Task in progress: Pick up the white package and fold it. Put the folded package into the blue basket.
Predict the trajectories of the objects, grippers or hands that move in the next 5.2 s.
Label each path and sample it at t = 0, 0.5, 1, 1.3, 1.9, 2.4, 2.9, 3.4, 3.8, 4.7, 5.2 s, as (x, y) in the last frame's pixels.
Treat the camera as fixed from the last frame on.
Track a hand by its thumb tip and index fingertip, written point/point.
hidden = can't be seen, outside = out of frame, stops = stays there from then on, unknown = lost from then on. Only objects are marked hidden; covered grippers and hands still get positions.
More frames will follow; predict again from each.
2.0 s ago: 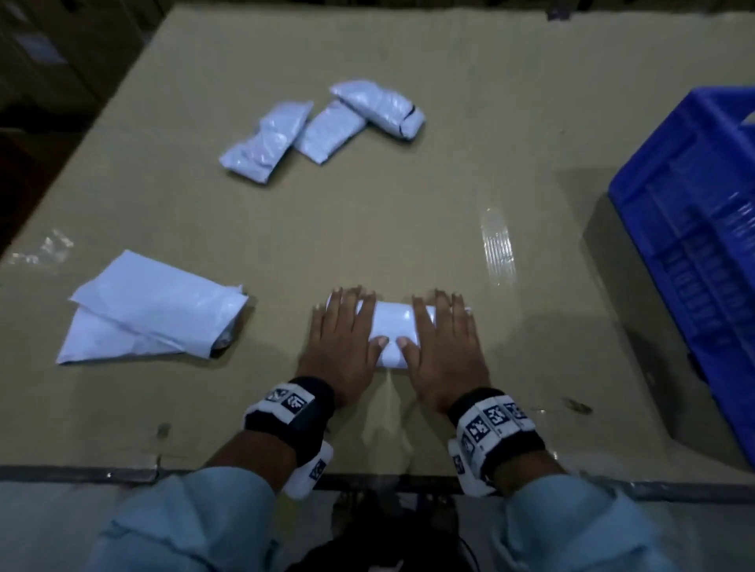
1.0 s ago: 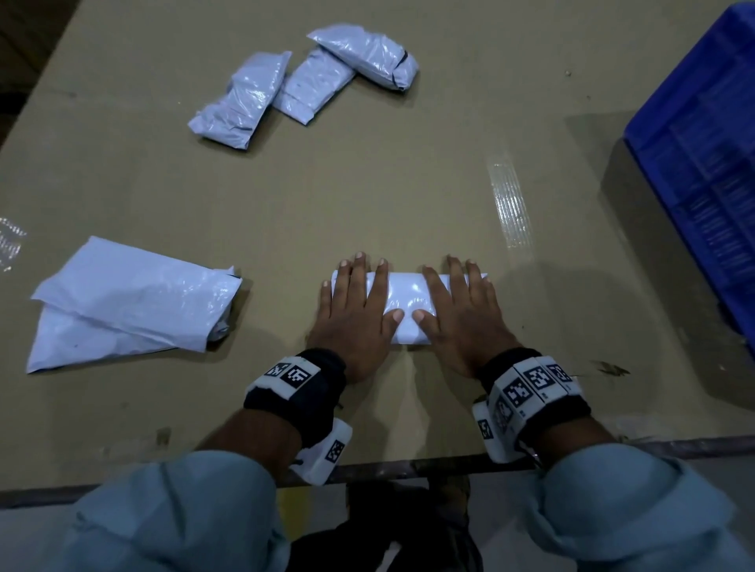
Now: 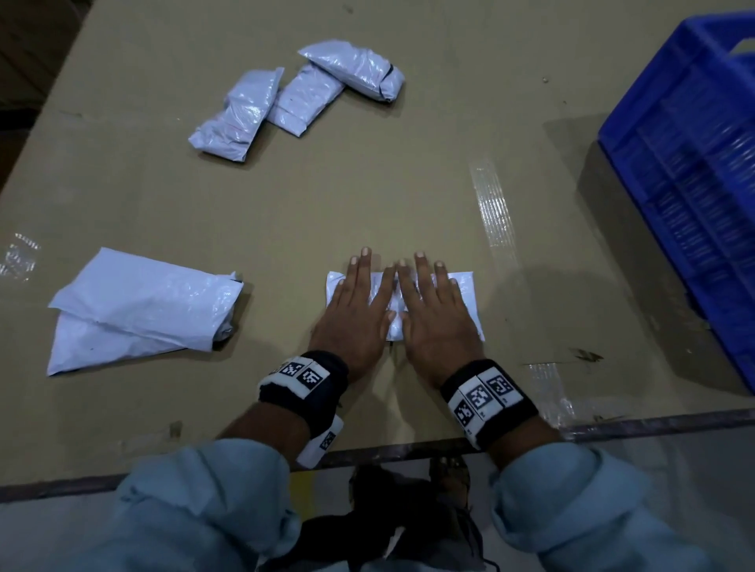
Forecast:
white plastic package: (400, 305) (399, 306) (404, 309) (424, 288) outside outside outside outside outside outside outside
left hand: (389, 308)/(383, 273) (374, 308)/(360, 273) (372, 315)/(348, 291) (382, 302)/(364, 265) outside outside outside outside outside outside outside
right hand: (407, 312)/(411, 271) (415, 302)/(426, 268) (417, 307)/(461, 271) (458, 306)/(494, 262) outside outside outside outside outside outside outside

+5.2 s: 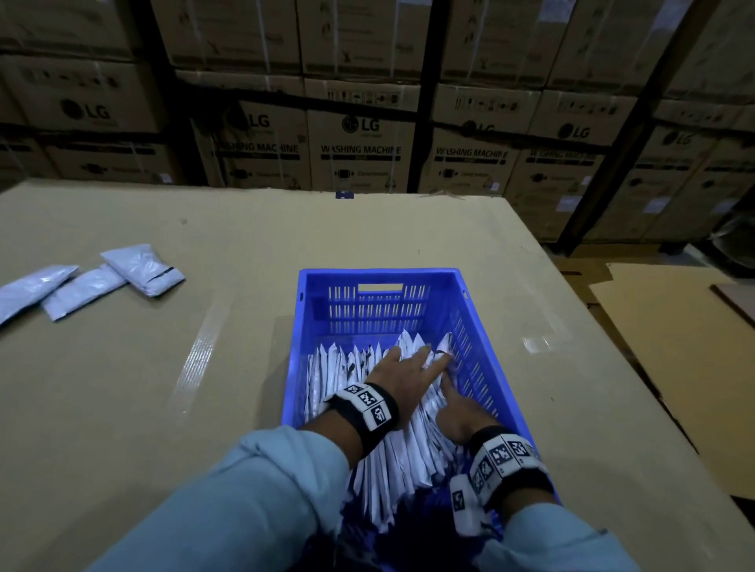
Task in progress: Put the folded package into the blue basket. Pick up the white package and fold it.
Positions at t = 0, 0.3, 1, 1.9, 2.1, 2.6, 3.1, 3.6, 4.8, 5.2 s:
white plastic package: (143, 269) (143, 269) (143, 269) (143, 269) (143, 269) (143, 269) (140, 270) (140, 272) (81, 520) (75, 521)
left hand: (393, 415)/(444, 351) (410, 415)/(442, 356) (376, 307)/(392, 271) outside outside outside outside outside outside/(33, 486) outside/(40, 480)
right hand: (444, 413)/(448, 359) (438, 418)/(451, 381) (452, 394)/(450, 376) (85, 411)/(97, 405) (57, 420)/(65, 417) (75, 357)/(85, 342) (124, 316)/(130, 310) (105, 302)/(122, 287) (24, 548)/(68, 496) (34, 541)/(77, 492)

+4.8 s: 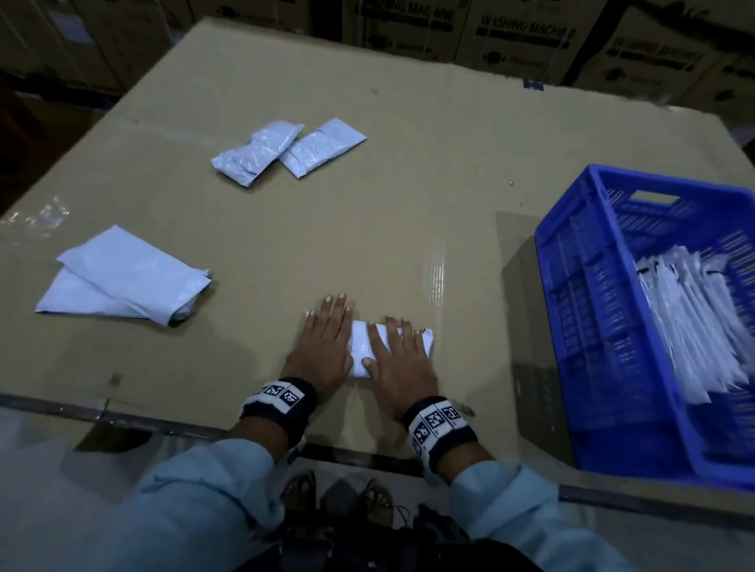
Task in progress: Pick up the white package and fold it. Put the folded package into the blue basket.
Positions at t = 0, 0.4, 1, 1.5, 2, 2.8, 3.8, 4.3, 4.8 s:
white plastic package: (372, 349) (366, 348) (365, 349) (365, 349) (364, 352) (371, 342) outside outside outside
left hand: (343, 349)/(342, 316) (341, 347)/(345, 312) (341, 345)/(344, 311) (349, 348)/(336, 310) (339, 356)/(344, 324) (349, 331)/(349, 297) outside (688, 331)/(697, 315) (692, 304)/(677, 287)
right hand: (369, 359)/(374, 329) (369, 356)/(375, 328) (369, 357)/(375, 325) (368, 358)/(387, 324) (370, 368)/(384, 334) (398, 352)/(413, 339) outside outside outside

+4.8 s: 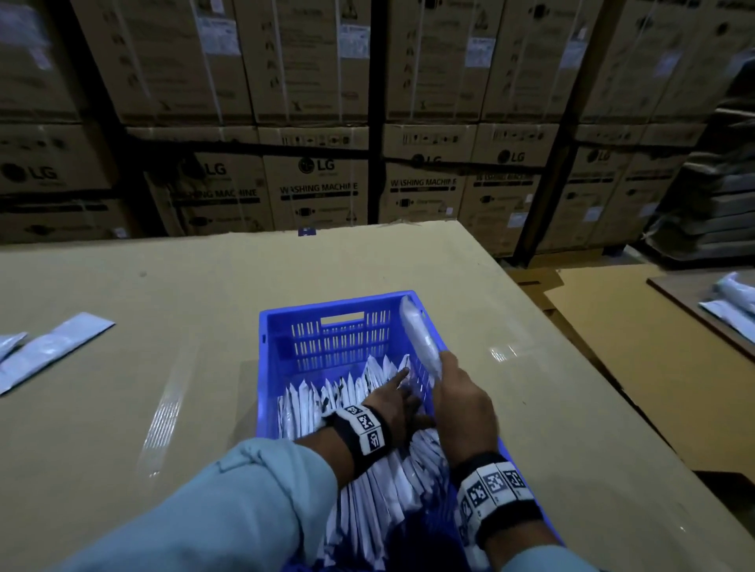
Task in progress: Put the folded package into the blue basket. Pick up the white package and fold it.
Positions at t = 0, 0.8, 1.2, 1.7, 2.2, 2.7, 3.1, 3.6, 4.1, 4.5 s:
white plastic package: (422, 342) (410, 389) (414, 398) (409, 390) hidden hidden hidden hidden hidden hidden
white plastic package: (9, 344) (9, 344) (9, 344) (9, 344) (9, 344) (9, 344) (9, 344) (11, 376) (24, 440) outside
left hand: (409, 406)/(410, 387) (381, 434)/(410, 411) (368, 435)/(408, 380) (365, 376)/(404, 356) (150, 362)/(163, 337) outside outside outside outside outside
right hand: (433, 402)/(436, 369) (421, 416)/(420, 369) (423, 436)/(423, 390) (422, 416)/(423, 409) (291, 384)/(289, 381) outside outside outside/(8, 437) outside outside

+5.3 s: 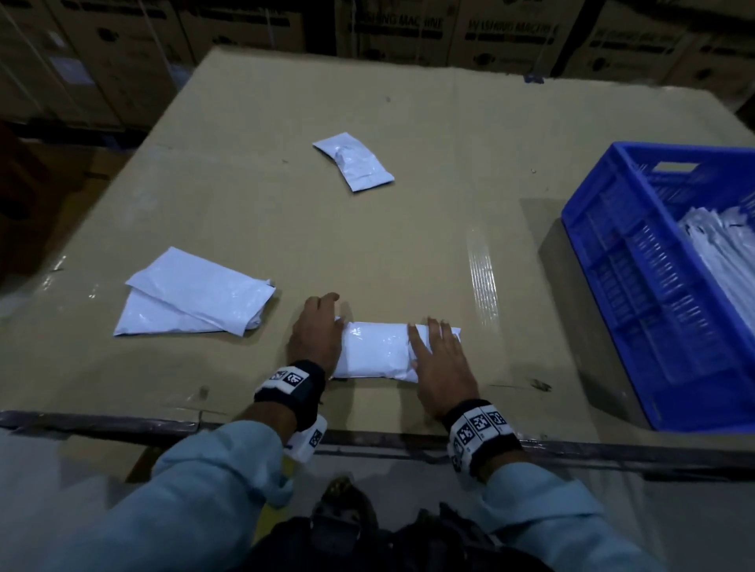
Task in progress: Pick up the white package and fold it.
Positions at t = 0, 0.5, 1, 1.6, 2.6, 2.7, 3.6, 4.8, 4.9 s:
white plastic package: (393, 350) (395, 350) (394, 351) (394, 351) (395, 351) (394, 353) (386, 352) (399, 357) (414, 346)
left hand: (339, 322)/(337, 299) (381, 358)/(380, 322) (379, 359)/(379, 331) (379, 359)/(380, 328) (378, 357)/(365, 329) (379, 361)/(378, 331) (365, 363)/(340, 312) (376, 339)/(378, 325) (388, 330)/(390, 322)
right hand: (424, 374)/(416, 325) (411, 362)/(414, 327) (409, 363)/(411, 328) (410, 363)/(413, 328) (415, 352)/(429, 319) (401, 359)/(406, 327) (411, 357)/(434, 325) (428, 357)/(445, 310) (440, 356)/(446, 325)

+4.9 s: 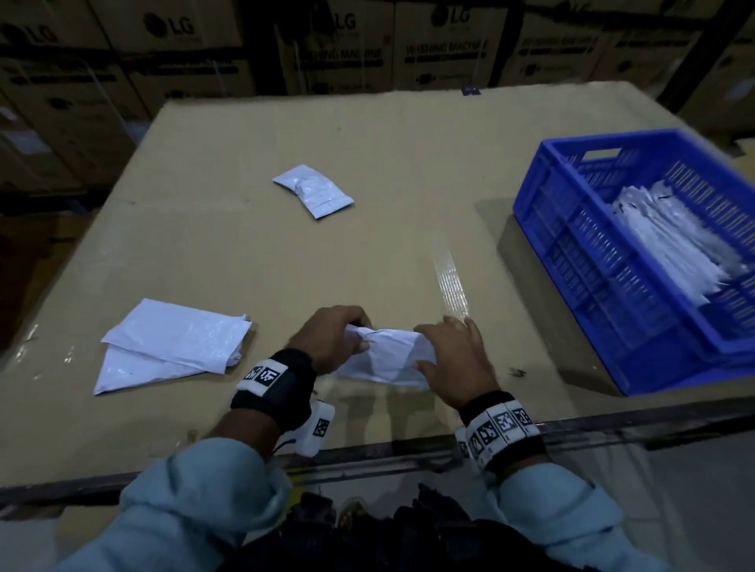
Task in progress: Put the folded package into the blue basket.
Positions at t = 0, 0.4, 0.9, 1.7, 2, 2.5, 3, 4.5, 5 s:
white plastic package: (389, 355) (521, 257) outside outside outside (720, 169) (676, 208) (688, 209) hidden
left hand: (363, 344)/(363, 335) (496, 232)/(507, 206) outside (701, 225)/(732, 204) (674, 250)/(693, 230) (670, 241)/(673, 232) (656, 235)/(674, 231) (677, 208)/(704, 186) (644, 107)/(659, 73)
right hand: (416, 360)/(417, 330) (547, 288)/(564, 287) outside outside outside (716, 226)/(737, 193) (708, 234)/(691, 239) (709, 226)/(695, 231) (698, 187)/(694, 187)

